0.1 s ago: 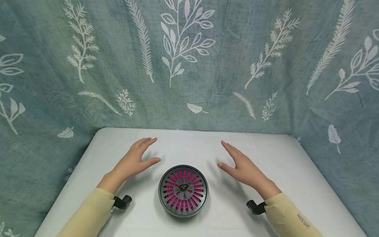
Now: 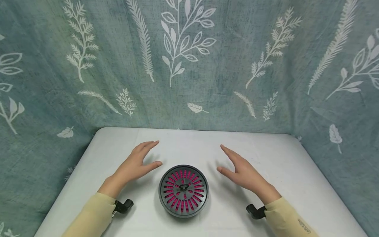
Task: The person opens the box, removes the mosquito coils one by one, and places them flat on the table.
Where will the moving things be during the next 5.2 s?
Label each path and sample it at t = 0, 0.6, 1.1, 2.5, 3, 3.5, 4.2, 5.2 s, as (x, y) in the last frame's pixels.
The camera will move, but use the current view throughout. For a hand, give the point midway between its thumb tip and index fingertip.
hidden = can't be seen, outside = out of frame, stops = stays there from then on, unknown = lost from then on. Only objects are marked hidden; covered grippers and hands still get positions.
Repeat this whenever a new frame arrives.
black slotted round lid: (184, 190) (184, 190) (184, 190) (172, 174) (155, 162) (136, 166) stops
left hand: (165, 151) (173, 163) (182, 173) (176, 167) (159, 157) (141, 160) (140, 162) (145, 162)
right hand: (223, 156) (216, 174) (214, 184) (205, 189) stops

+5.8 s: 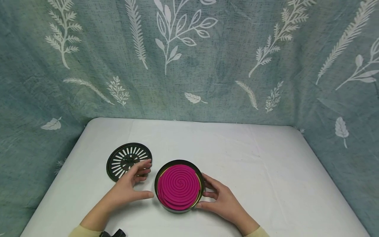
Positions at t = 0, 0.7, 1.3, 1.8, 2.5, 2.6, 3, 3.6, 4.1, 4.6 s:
left hand: (158, 175) (166, 182) stops

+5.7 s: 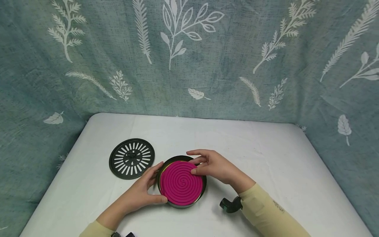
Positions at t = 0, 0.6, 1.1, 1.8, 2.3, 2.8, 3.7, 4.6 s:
magenta spiral mosquito coil: (182, 183) (183, 183) (183, 182) (184, 181) (188, 171) (193, 157) (207, 142) (213, 137)
right hand: (194, 161) (196, 164) (196, 162) (197, 164) (202, 156) (210, 145) (223, 135) (227, 131)

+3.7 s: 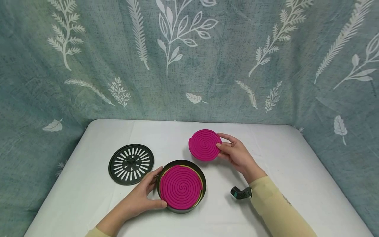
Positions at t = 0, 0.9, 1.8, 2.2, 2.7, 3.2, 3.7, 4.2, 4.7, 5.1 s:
magenta spiral mosquito coil: (205, 145) (211, 140) stops
right hand: (221, 138) (225, 134) (226, 134) (227, 133) (232, 134) (234, 136) (232, 139) (225, 142) (214, 148) (206, 154)

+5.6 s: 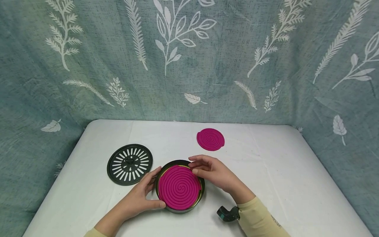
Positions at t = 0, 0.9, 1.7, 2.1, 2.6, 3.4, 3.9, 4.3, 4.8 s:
right hand: (195, 163) (193, 168) (194, 165) (195, 162) (195, 163) (196, 167) (196, 174) (196, 174) (199, 172)

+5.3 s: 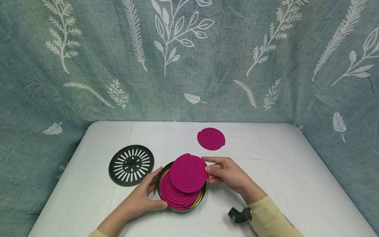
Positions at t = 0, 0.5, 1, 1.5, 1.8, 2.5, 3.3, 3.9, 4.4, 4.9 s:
magenta spiral mosquito coil: (189, 173) (200, 160) (211, 154) (218, 148) (223, 145) (232, 138) (240, 137) stops
right hand: (207, 162) (219, 154) (229, 150) (236, 146) (240, 144) (248, 139) (255, 138) (257, 138) stops

